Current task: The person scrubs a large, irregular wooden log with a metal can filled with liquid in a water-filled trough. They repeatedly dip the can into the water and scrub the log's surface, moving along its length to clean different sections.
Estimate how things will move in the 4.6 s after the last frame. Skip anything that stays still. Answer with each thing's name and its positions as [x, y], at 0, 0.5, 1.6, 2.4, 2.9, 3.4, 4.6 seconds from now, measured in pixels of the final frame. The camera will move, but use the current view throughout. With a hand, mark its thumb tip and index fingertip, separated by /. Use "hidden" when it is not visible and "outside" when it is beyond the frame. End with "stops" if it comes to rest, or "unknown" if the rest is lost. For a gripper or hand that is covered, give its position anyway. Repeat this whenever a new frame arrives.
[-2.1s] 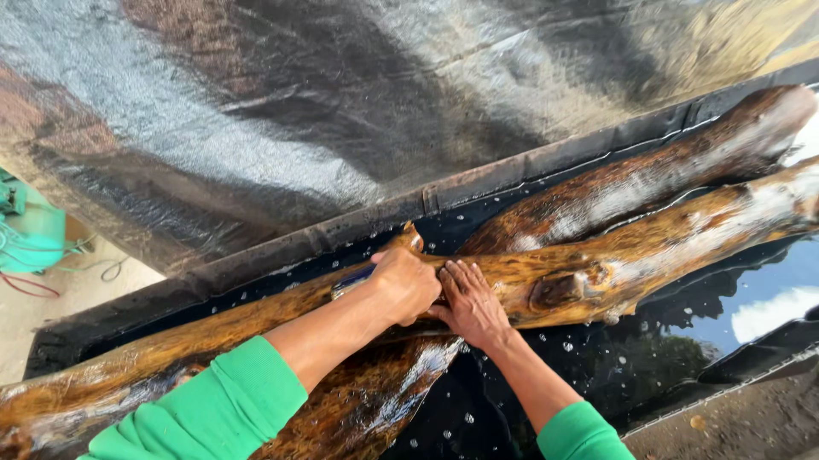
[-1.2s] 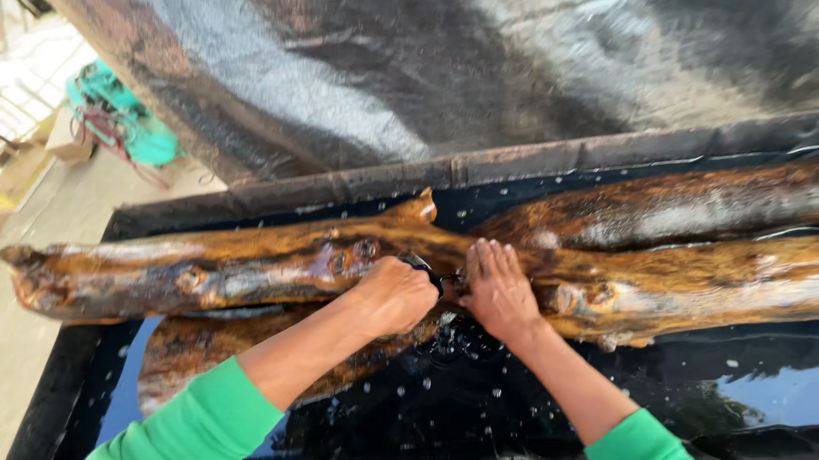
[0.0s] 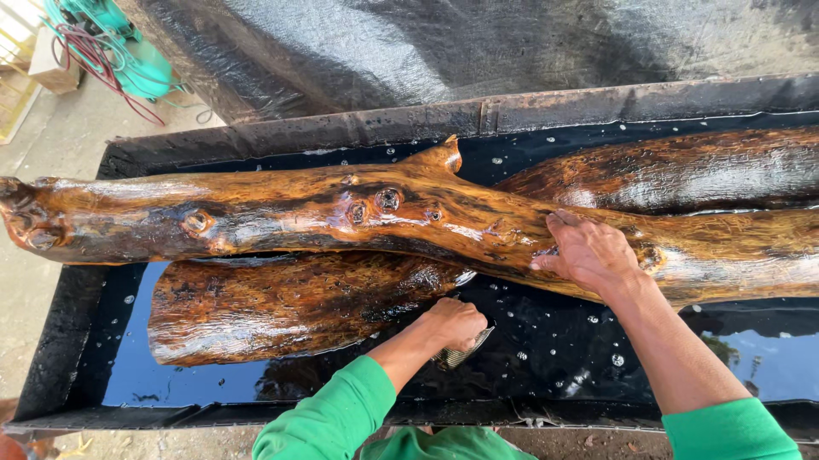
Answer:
ribbed metal can: [463, 346] [476, 331] [502, 288] [522, 298] [510, 293] [498, 285] [456, 246]
left hand: [462, 338]/[465, 336] [474, 357]/[464, 350] [504, 275]/[503, 271] [541, 278]/[541, 273] [531, 271]/[532, 267] [516, 262]/[516, 261] [477, 224]/[478, 225]
right hand: [534, 265]/[553, 216] [539, 273]/[558, 218] [598, 295]/[562, 252] [624, 275]/[580, 237] [649, 296]/[595, 275] [670, 281]/[617, 257] [631, 219]/[631, 214]

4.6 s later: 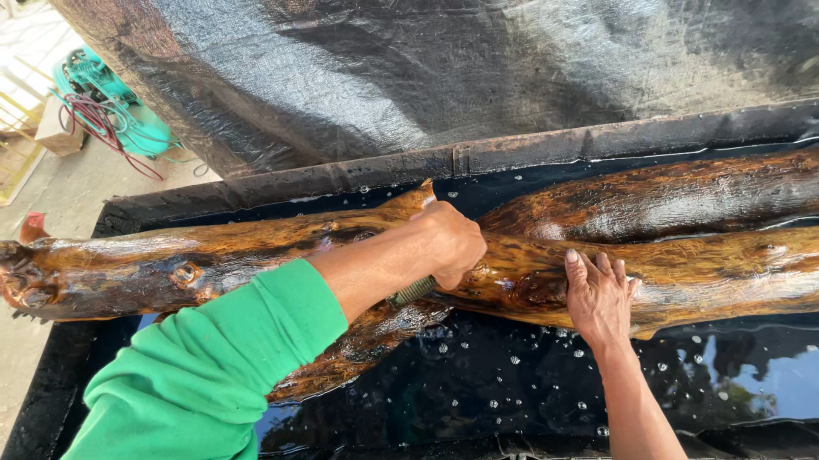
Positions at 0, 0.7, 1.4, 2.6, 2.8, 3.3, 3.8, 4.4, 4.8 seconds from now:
ribbed metal can: [417, 287] [421, 367] [448, 370] [314, 342] [255, 311] [220, 280] [162, 286] [179, 275] [227, 275]
left hand: [434, 267]/[437, 267] [431, 362]/[420, 353] [444, 356]/[421, 365] [304, 355]/[306, 344] [252, 311]/[257, 300] [225, 272]/[225, 264] [171, 275]/[172, 260] [185, 255]/[188, 251] [235, 258]/[244, 252]
right hand: [572, 255]/[579, 249] [512, 250]/[520, 251] [504, 241]/[515, 244] [349, 258]/[367, 234] [289, 232]/[308, 215] [284, 229]/[279, 198] [243, 217]/[250, 202] [234, 212]/[245, 201] [265, 206]/[272, 207]

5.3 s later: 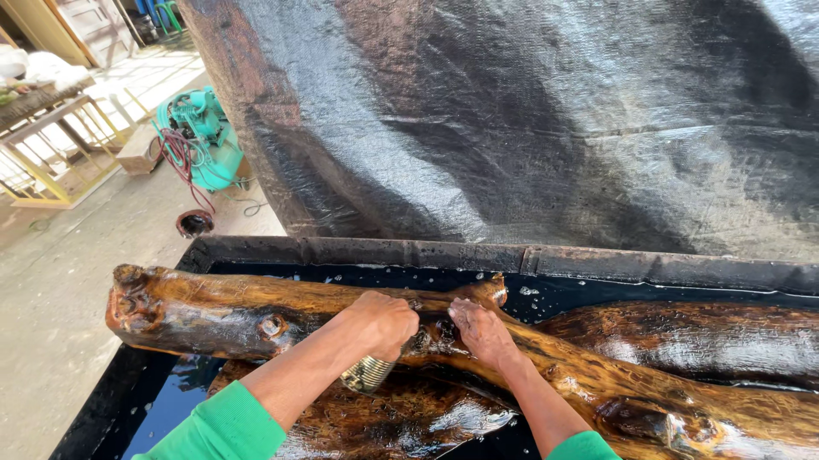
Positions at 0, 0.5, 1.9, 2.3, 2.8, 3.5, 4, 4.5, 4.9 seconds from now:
ribbed metal can: [370, 368] [446, 395] outside outside outside outside outside outside outside
left hand: [381, 341]/[383, 344] [462, 383]/[466, 371] outside outside outside outside outside outside outside
right hand: [448, 309]/[450, 301] [500, 346]/[503, 319] [563, 395]/[562, 363] [694, 425]/[685, 396] outside outside outside outside outside

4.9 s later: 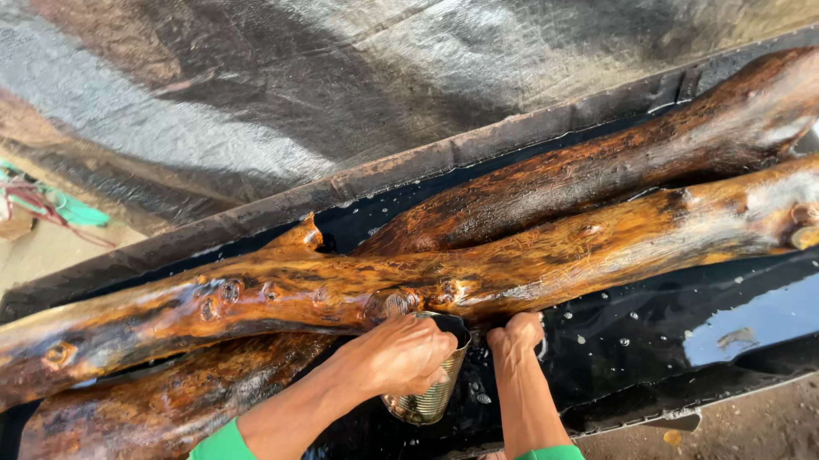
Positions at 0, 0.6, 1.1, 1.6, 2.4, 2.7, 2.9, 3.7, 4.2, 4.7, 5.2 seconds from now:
ribbed metal can: [427, 373] [505, 349] [562, 356] [579, 340] [678, 303] [598, 332] [545, 344] [436, 390] [458, 376] [500, 346] [487, 328]
left hand: [435, 378]/[424, 366] [515, 331]/[506, 324] [569, 332]/[557, 328] [586, 322]/[572, 312] [711, 282]/[694, 275] [625, 313]/[612, 305] [565, 316]/[552, 313] [481, 399]/[475, 395] [487, 392]/[481, 392] [497, 367]/[485, 367] [491, 330]/[477, 328]
right hand: [504, 293]/[512, 301] [567, 268]/[559, 273] [627, 280]/[595, 268] [650, 275]/[620, 253] [738, 239]/[698, 219] [699, 271]/[655, 274] [652, 287]/[610, 294] [671, 285]/[611, 287] [706, 277]/[671, 286] [574, 253]/[599, 217] [509, 271]/[510, 233]

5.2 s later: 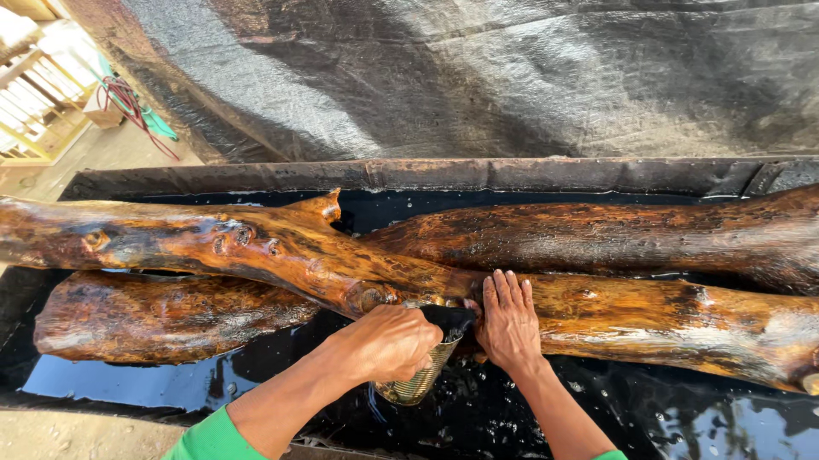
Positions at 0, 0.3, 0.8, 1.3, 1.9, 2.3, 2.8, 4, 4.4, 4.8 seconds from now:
ribbed metal can: [418, 359] [395, 358] [430, 354] [492, 355] [427, 356] [513, 352] [557, 359] [576, 362] [545, 362] [612, 362]
left hand: [421, 362]/[409, 356] [396, 344]/[380, 354] [433, 338]/[421, 347] [490, 330]/[488, 334] [443, 326]/[437, 331] [522, 325]/[513, 329] [558, 327]/[558, 335] [584, 338]/[583, 337] [560, 338]/[557, 334] [635, 342]/[629, 337]
right hand: [475, 311]/[491, 276] [448, 312]/[466, 276] [477, 311]/[492, 274] [533, 326]/[542, 283] [538, 341]/[566, 305] [612, 337]/[622, 307] [644, 311]/[639, 281] [612, 348]/[646, 306] [622, 341]/[659, 314] [706, 361]/[648, 353]

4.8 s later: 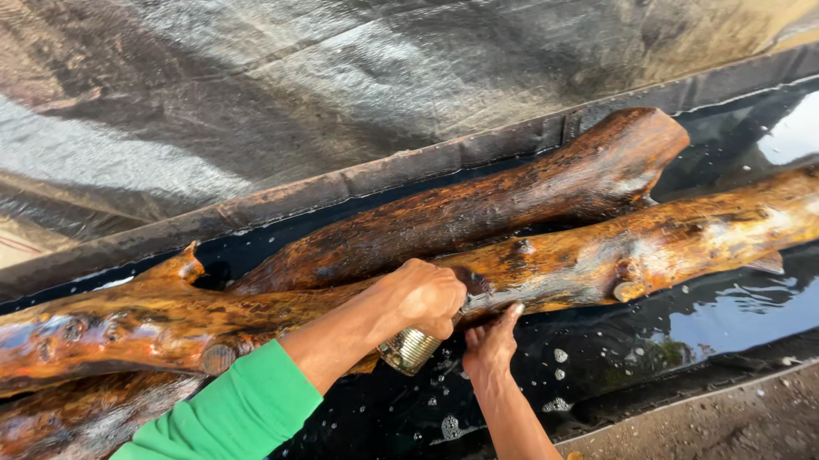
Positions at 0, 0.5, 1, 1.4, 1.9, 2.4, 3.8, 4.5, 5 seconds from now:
ribbed metal can: [412, 344] [496, 310] [464, 396] [409, 392] [438, 382] [558, 359] [670, 334] [749, 316] [781, 292]
left hand: [427, 319]/[422, 315] [526, 291]/[514, 284] [451, 383]/[460, 374] [448, 398]/[447, 395] [471, 382]/[470, 378] [549, 386]/[540, 382] [675, 327]/[670, 318] [762, 294]/[748, 287] [783, 271]/[768, 269]
right hand: [522, 306]/[490, 313] [576, 302]/[537, 267] [583, 314]/[528, 306] [577, 333]/[526, 321] [603, 332]/[554, 320] [662, 303]/[609, 289] [754, 282]/[694, 264] [794, 277]/[730, 252] [789, 276]/[733, 259]

